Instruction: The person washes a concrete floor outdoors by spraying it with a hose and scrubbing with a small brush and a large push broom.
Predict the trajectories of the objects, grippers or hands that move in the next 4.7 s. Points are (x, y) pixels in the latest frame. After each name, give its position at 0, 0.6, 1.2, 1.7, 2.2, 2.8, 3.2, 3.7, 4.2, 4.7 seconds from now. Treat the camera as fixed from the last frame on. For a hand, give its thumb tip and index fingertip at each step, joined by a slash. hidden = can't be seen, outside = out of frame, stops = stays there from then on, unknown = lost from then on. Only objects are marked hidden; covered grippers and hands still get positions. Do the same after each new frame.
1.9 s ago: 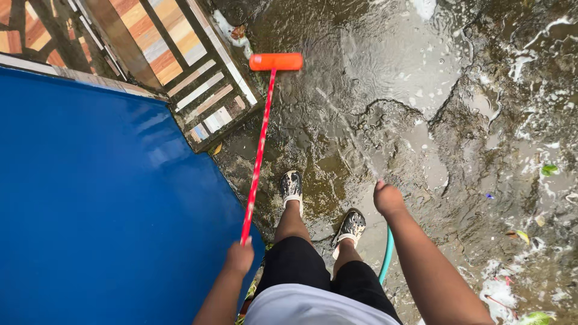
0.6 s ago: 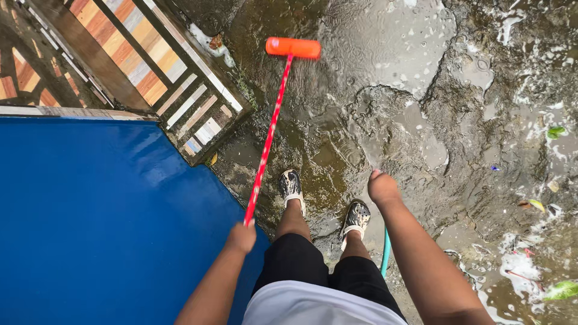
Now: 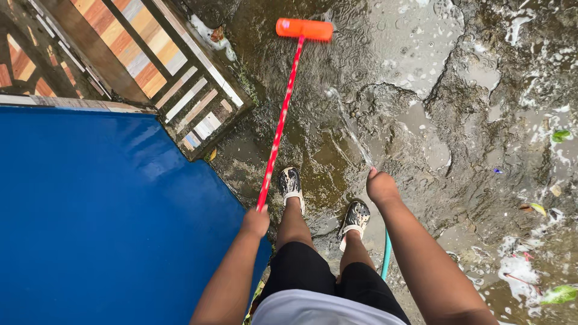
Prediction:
push broom with red handle and orange head: (282, 122) (280, 142) (316, 114) (322, 111) (313, 96) (323, 84) (337, 91) (339, 97) (339, 93) (323, 70)
teal garden hose: (387, 255) (377, 235) (364, 232) (343, 256) (329, 240) (355, 181) (291, 292) (289, 169) (285, 169) (290, 169)
left hand: (266, 206)/(260, 214) (282, 228)/(279, 229) (364, 206)/(361, 207) (370, 206)/(368, 207) (352, 200)/(349, 193) (358, 191)/(360, 187) (303, 166)/(307, 173) (293, 166)/(297, 171) (289, 167)/(294, 175) (294, 174)/(297, 180)
right hand: (373, 167)/(376, 180) (354, 174)/(355, 183) (341, 180)/(342, 185) (339, 173)/(338, 177) (325, 147)/(325, 154) (336, 113)/(339, 122) (377, 137)/(384, 140) (345, 120)/(348, 92) (369, 118)/(361, 96) (344, 85)/(339, 71)

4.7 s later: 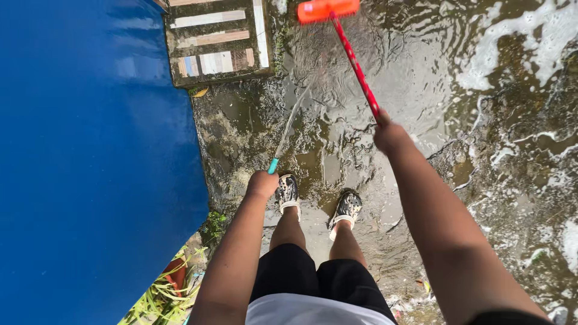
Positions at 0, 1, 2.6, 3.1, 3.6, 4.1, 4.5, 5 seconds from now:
push broom with red handle and orange head: (368, 95) (357, 105) (370, 115) (384, 140) (390, 163) (385, 177) (379, 91) (372, 105)
teal garden hose: (273, 167) (268, 157) (197, 271) (199, 273) (205, 265) (212, 257) (204, 279) (204, 271)
left hand: (275, 176)/(272, 181) (272, 169)/(269, 174) (269, 161)/(267, 170) (270, 164)/(270, 171) (272, 165)/(270, 173) (274, 164)/(273, 173) (265, 166)/(265, 176) (265, 163)/(265, 171)
right hand: (378, 127)/(381, 108) (365, 143)/(372, 150) (377, 162)/(380, 159) (389, 178)/(399, 178) (393, 198)/(410, 201) (394, 212)/(410, 215) (378, 133)/(384, 132) (377, 139)/(381, 142)

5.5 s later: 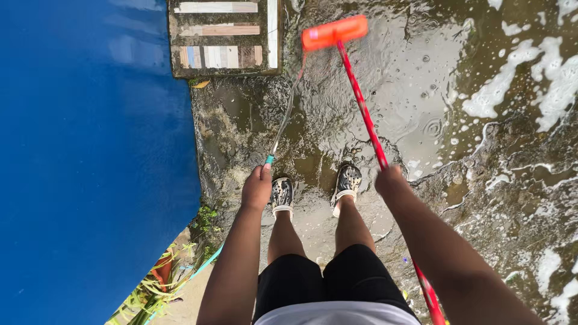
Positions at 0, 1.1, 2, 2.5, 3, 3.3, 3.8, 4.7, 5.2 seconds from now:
push broom with red handle and orange head: (373, 135) (365, 125) (366, 133) (388, 182) (387, 191) (389, 120) (402, 147) (398, 223) (377, 301)
teal garden hose: (208, 263) (206, 259) (210, 260) (216, 253) (206, 264) (202, 273) (207, 263) hidden hidden
left hand: (267, 166)/(267, 173) (270, 167)/(269, 176) (275, 170)/(274, 178) (283, 172)/(281, 177) (282, 176)/(280, 180) (278, 180)/(276, 186) (280, 174)/(278, 179) (279, 174)/(273, 190) (288, 213)/(278, 211)
right hand: (381, 170)/(385, 174) (363, 131)/(366, 116) (368, 157)/(375, 134) (394, 221)/(402, 216) (393, 232)/(397, 225) (399, 217)/(405, 215) (401, 220)/(409, 222) (393, 262)/(394, 269) (369, 316)/outside

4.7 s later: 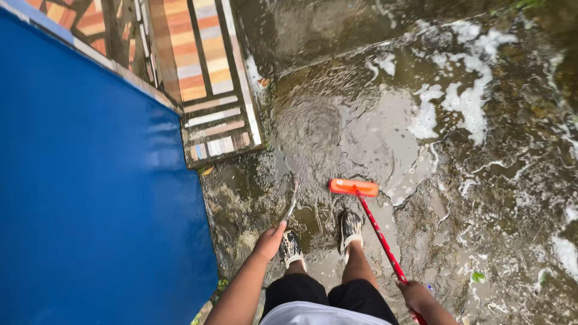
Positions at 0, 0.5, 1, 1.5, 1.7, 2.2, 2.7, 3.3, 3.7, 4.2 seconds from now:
push broom with red handle and orange head: (386, 248) outside outside outside outside outside outside outside outside outside
left hand: (282, 225)/(281, 242) (295, 247)/(288, 255) (325, 260)/(311, 271) (345, 280)/(328, 295) (347, 281)/(327, 297) (363, 289)/(342, 303) (365, 296)/(344, 313) (365, 290)/(344, 307) (383, 305)/(358, 320) outside
right hand: (394, 282)/(399, 292) outside outside outside outside outside outside outside outside outside

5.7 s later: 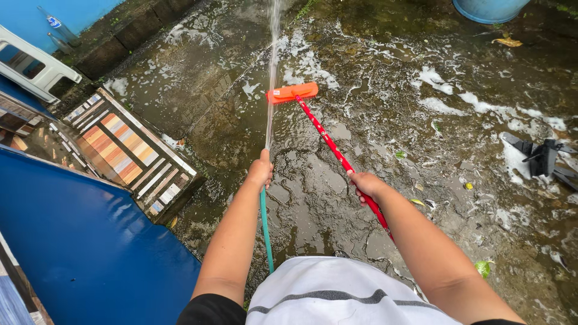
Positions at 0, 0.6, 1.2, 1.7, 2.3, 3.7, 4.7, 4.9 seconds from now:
push broom with red handle and orange head: (333, 148) (341, 150) (336, 154) (336, 153) (334, 153) (345, 154) (361, 158) (358, 157)
teal garden hose: (266, 227) (274, 224) (270, 225) (269, 225) (264, 224) (274, 221) (283, 214) (282, 214)
left hand: (267, 150)/(270, 170) (284, 147)/(284, 167) (276, 145)/(277, 166) (274, 145)/(275, 166) (262, 145)/(265, 165) (286, 145)/(285, 165) (302, 141)/(300, 161) (298, 141)/(297, 160)
right hand: (348, 172)/(352, 185) (353, 175)/(356, 188) (349, 177)/(353, 190) (349, 176)/(352, 189) (348, 176)/(352, 189) (357, 178)/(359, 192) (370, 183)/(371, 197) (369, 182)/(370, 197)

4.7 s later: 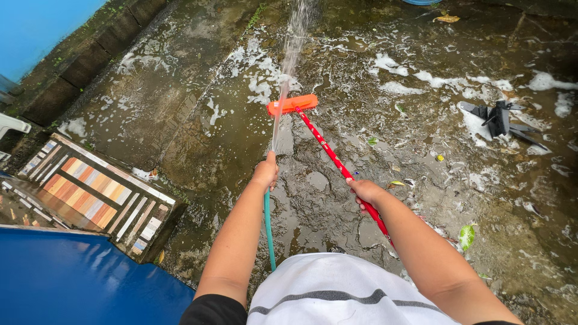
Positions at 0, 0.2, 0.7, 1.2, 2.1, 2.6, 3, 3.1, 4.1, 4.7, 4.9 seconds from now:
push broom with red handle and orange head: (333, 157) (331, 157) (329, 158) (331, 161) (352, 177) (366, 179) (352, 185) (347, 187) (370, 188) (369, 193) (369, 194)
teal garden hose: (268, 228) (267, 228) (264, 229) (266, 229) (272, 235) (271, 258) (263, 281) (262, 282) (290, 266) (292, 270) (287, 272)
left hand: (273, 152)/(274, 172) (270, 153)/(272, 172) (264, 153)/(266, 173) (274, 156)/(274, 175) (292, 164)/(289, 183) (265, 180)/(271, 200) (239, 203)/(250, 221) (237, 204)/(248, 223) (300, 189)/(300, 209) (310, 194)/(308, 212) (299, 192)/(301, 212)
right hand: (347, 180)/(351, 193) (346, 179)/(350, 193) (343, 180)/(347, 194) (344, 183)/(349, 197) (362, 204)/(364, 218) (381, 206)/(384, 220) (371, 208)/(376, 222) (366, 210)/(372, 223) (387, 215)/(391, 229) (387, 219)/(390, 234) (388, 221)/(391, 236)

